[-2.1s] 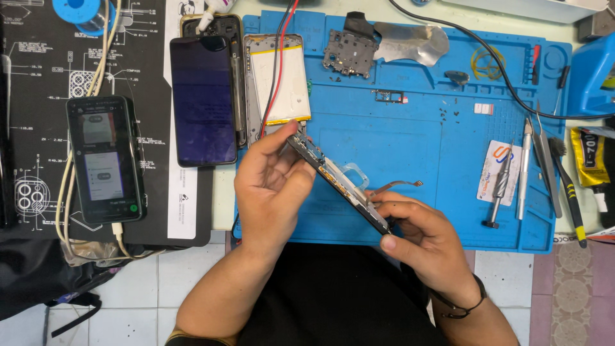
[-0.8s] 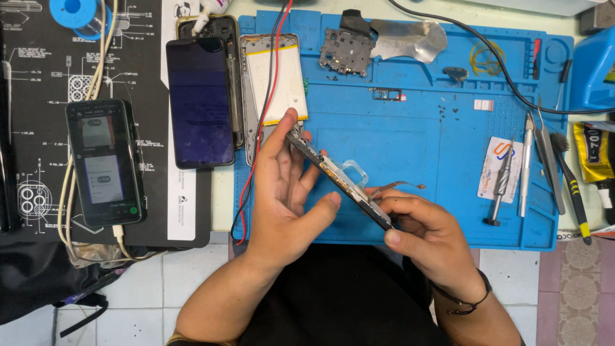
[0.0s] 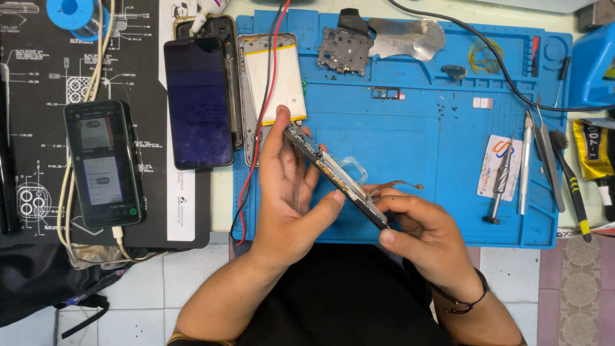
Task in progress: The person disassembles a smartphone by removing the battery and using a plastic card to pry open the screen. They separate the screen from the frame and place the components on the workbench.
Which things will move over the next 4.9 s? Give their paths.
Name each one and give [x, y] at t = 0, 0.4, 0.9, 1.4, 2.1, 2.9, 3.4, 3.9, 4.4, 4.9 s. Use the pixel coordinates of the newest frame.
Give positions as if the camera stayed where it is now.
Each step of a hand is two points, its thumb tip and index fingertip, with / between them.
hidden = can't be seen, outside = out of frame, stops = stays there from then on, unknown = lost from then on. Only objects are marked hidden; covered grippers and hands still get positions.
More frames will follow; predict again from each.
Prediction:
opened black smartphone with orange flex cable: [336, 176] [334, 175] [333, 170] [331, 168] [331, 167] [386, 156] [383, 167] [398, 167] [394, 169] [375, 167]
left hand: [337, 197]/[282, 114] [343, 202]/[271, 116] [365, 221]/[284, 140] [360, 227]/[284, 137] [367, 217]/[282, 132] [366, 228]/[333, 148] [369, 219]/[325, 148] [400, 185]/[342, 149] [393, 185]/[344, 150] [402, 193]/[322, 148]
right hand: [383, 236]/[372, 211] [382, 233]/[372, 208] [377, 230]/[370, 207] [373, 235]/[369, 208] [378, 227]/[369, 204] [454, 190]/[395, 161] [447, 198]/[391, 162] [459, 206]/[427, 140] [458, 210]/[418, 177] [442, 229]/[421, 203]

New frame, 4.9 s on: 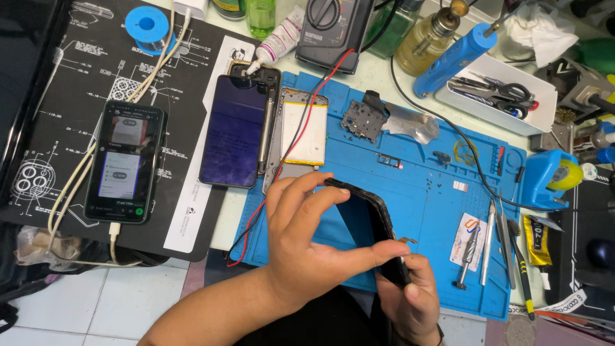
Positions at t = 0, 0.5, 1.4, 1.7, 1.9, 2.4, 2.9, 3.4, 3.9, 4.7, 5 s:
opened black smartphone with orange flex cable: [370, 221] [368, 226] [367, 236] [367, 247] [360, 254] [355, 241] [347, 223] [343, 237] [329, 220] [336, 210] [335, 207]
left hand: [398, 246]/[343, 195] [390, 235]/[342, 190] [389, 245]/[334, 211] [386, 259]/[336, 218] [379, 267]/[333, 223] [365, 256]/[319, 199] [354, 255]/[306, 165] [352, 285]/[328, 179] [333, 256]/[288, 169] [350, 255]/[288, 163] [354, 253]/[290, 160]
right hand: [414, 290]/[398, 262] [412, 289]/[394, 262] [414, 277]/[390, 252] [415, 284]/[391, 261] [410, 297]/[387, 271] [403, 294]/[377, 269] [386, 281]/[369, 256] [374, 269]/[359, 267] [365, 289]/[352, 256] [375, 269]/[364, 246] [375, 270]/[363, 242]

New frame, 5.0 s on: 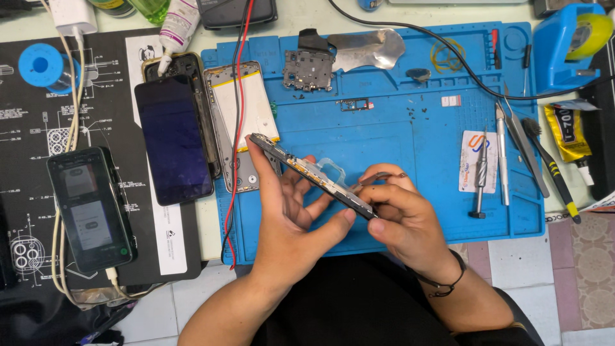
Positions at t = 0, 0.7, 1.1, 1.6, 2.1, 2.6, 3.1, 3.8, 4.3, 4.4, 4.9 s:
opened black smartphone with orange flex cable: [313, 176] [308, 176] [306, 179] [307, 180] [305, 182] [303, 173] [325, 163] [324, 172] [326, 177] stops
left hand: [346, 217]/[249, 145] [343, 213]/[251, 149] [340, 217]/[248, 151] [344, 220]/[252, 150] [341, 223]/[259, 150] [334, 203]/[244, 136] [356, 202]/[258, 128] [364, 225]/[270, 135] [362, 229]/[279, 142] [362, 231]/[283, 142] [364, 226]/[283, 138]
right hand: [375, 226]/[359, 200] [358, 223]/[352, 201] [360, 227]/[351, 205] [365, 228]/[350, 205] [354, 236]/[348, 209] [358, 233]/[350, 197] [385, 216]/[366, 188] [377, 236]/[360, 200] [374, 245]/[359, 208] stops

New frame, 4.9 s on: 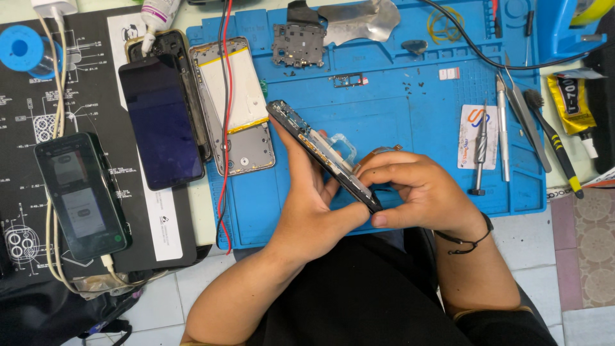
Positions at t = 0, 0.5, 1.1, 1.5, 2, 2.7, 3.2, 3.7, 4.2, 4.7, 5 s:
opened black smartphone with orange flex cable: [323, 156] [320, 155] [308, 149] [291, 143] [295, 142] [311, 144] [315, 145] [317, 145] [317, 144] [309, 123] [317, 128]
white plastic card with orange and blue logo: [479, 136] [479, 136] [479, 136] [479, 136] [479, 136] [479, 136] [478, 136] [474, 135] [480, 131] [450, 189] [419, 187]
silver precision screwdriver: [480, 150] [480, 150] [480, 150] [480, 144] [542, 129] hidden hidden hidden hidden [555, 135] [555, 135]
left hand: [359, 206]/[275, 119] [351, 193]/[272, 117] [334, 176]/[255, 110] [316, 174]/[234, 108] [320, 173]/[238, 106] [337, 173]/[249, 109] [339, 176]/[252, 112] [350, 178]/[254, 113] [350, 176]/[252, 113] [348, 149]/[235, 100] [358, 152]/[243, 100]
right hand: [374, 226]/[359, 186] [372, 221]/[356, 187] [357, 214]/[349, 175] [462, 162]/[485, 144] [517, 149]/[543, 133] [474, 172]/[476, 103] [469, 166]/[468, 107] [470, 163]/[464, 101] [475, 128]/[481, 107] [453, 200]/[481, 197] [416, 196]/[442, 194]

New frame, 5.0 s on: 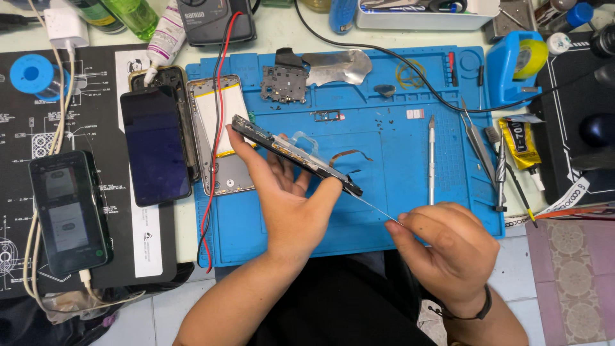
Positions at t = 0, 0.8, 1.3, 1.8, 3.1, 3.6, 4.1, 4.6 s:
opened black smartphone with orange flex cable: [297, 156] [299, 158] [324, 171] [314, 178] [312, 183] [308, 183] [307, 187] [303, 189]
white plastic card with orange and blue logo: [377, 209] [373, 218] [384, 218] [374, 215] [374, 220] [376, 224] [366, 224] [362, 224]
left hand: [333, 179]/[232, 128] [335, 183]/[236, 133] [294, 174]/[255, 132] [323, 191]/[267, 152] [327, 201]/[267, 162] [311, 193]/[254, 157] [317, 200]/[259, 165] [313, 200]/[254, 169]
right hand: [386, 221]/[407, 219] [381, 232]/[400, 229] [388, 225]/[395, 213] [372, 218]/[378, 211] [373, 218]/[379, 213] [373, 222]/[379, 218] [365, 220]/[373, 214] [362, 219]/[369, 212]

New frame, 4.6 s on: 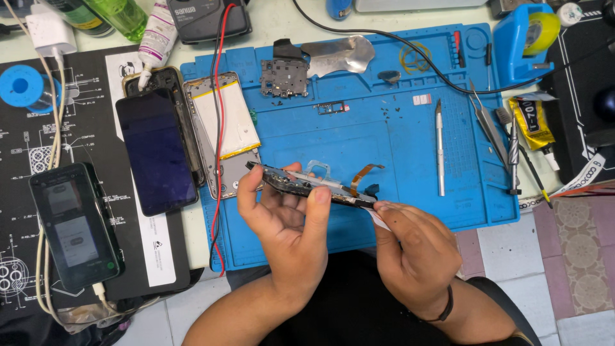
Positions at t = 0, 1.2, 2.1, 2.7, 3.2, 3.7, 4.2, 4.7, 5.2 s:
opened black smartphone with orange flex cable: [312, 185] [308, 186] [304, 183] [303, 182] [297, 175] [291, 183] [295, 188] [298, 191] [295, 186]
white plastic card with orange and blue logo: [379, 219] [364, 209] [352, 206] [349, 203] [348, 194] [346, 201] [344, 215] [340, 219] [333, 214]
left hand: [323, 196]/[261, 168] [330, 201]/[265, 168] [311, 194]/[251, 162] [308, 192]/[249, 160] [296, 179]/[241, 151] [280, 182]/[231, 155] [286, 193]/[229, 166] [291, 196]/[233, 169] [285, 189]/[232, 164]
right hand: [375, 211]/[382, 205] [365, 212]/[371, 207] [356, 211]/[359, 204] [355, 211]/[356, 200] [360, 210]/[350, 187] [362, 212]/[362, 198] [354, 221]/[352, 205] [350, 223]/[350, 208] [345, 221]/[346, 206]

